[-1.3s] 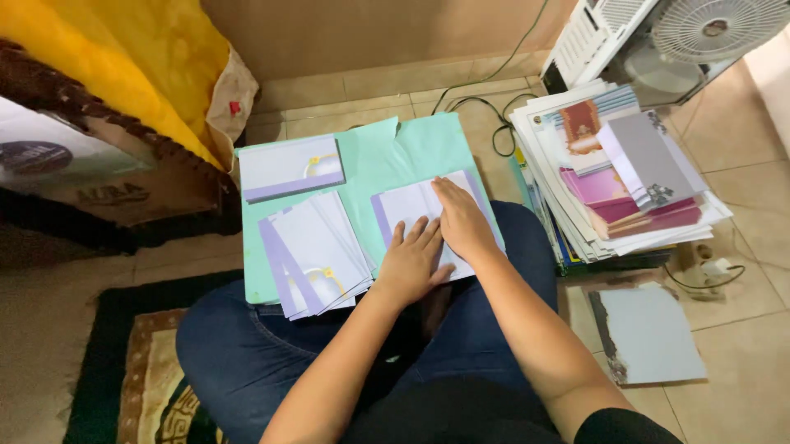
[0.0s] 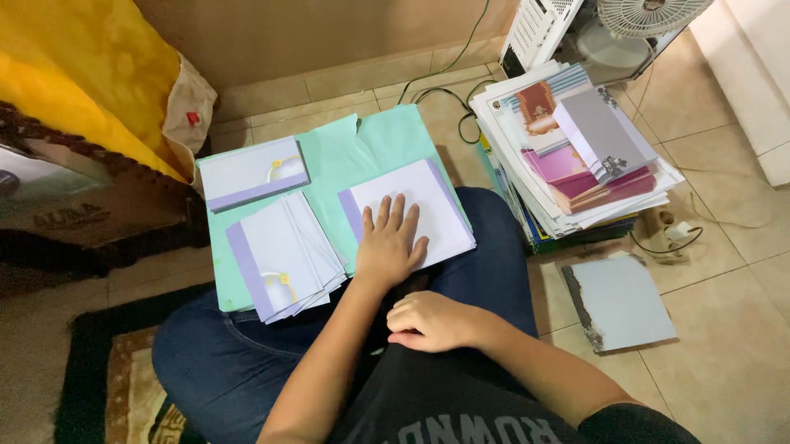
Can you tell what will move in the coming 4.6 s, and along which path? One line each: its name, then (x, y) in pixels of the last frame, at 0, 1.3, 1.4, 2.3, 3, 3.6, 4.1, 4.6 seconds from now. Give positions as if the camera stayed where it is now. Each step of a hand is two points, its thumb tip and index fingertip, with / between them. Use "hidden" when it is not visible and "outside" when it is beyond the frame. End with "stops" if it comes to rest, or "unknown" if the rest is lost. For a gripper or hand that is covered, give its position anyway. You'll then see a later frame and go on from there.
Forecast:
left hand: (427, 240)/(416, 207) (417, 233)/(403, 201) (403, 216)/(401, 201) (411, 215)/(402, 205) (399, 228)/(396, 200) (392, 211)/(386, 184) (388, 211)/(379, 185) (388, 210)/(380, 182)
right hand: (385, 337)/(410, 334) (438, 227)/(432, 213) (434, 230)/(425, 218) (461, 211)/(456, 196) (419, 240)/(400, 216) (415, 235)/(394, 210) (399, 203)/(382, 179) (416, 238)/(400, 211)

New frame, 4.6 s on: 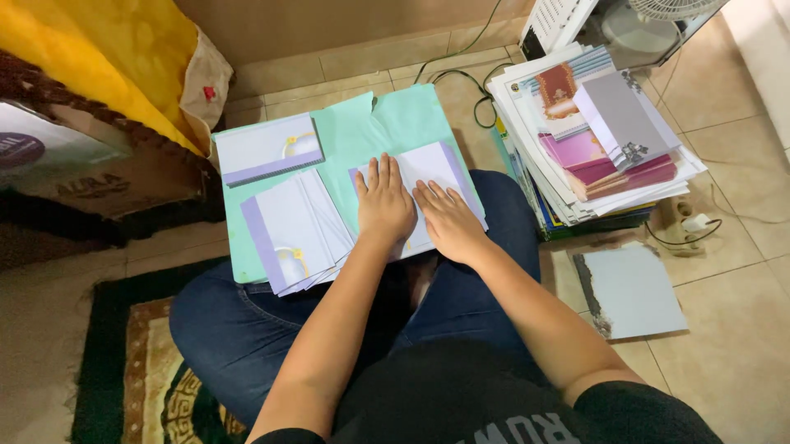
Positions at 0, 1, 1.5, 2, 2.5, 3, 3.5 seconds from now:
left hand: (401, 189)/(393, 161) (403, 188)/(395, 162) (404, 187)/(399, 161) (401, 186)/(389, 159) (397, 185)/(384, 158) (395, 183)/(383, 158) (411, 206)/(397, 177)
right hand: (427, 218)/(412, 191) (420, 205)/(408, 176) (419, 202)/(406, 175) (421, 203)/(400, 179) (427, 219)/(407, 193) (419, 199)/(405, 172) (406, 178)/(395, 155)

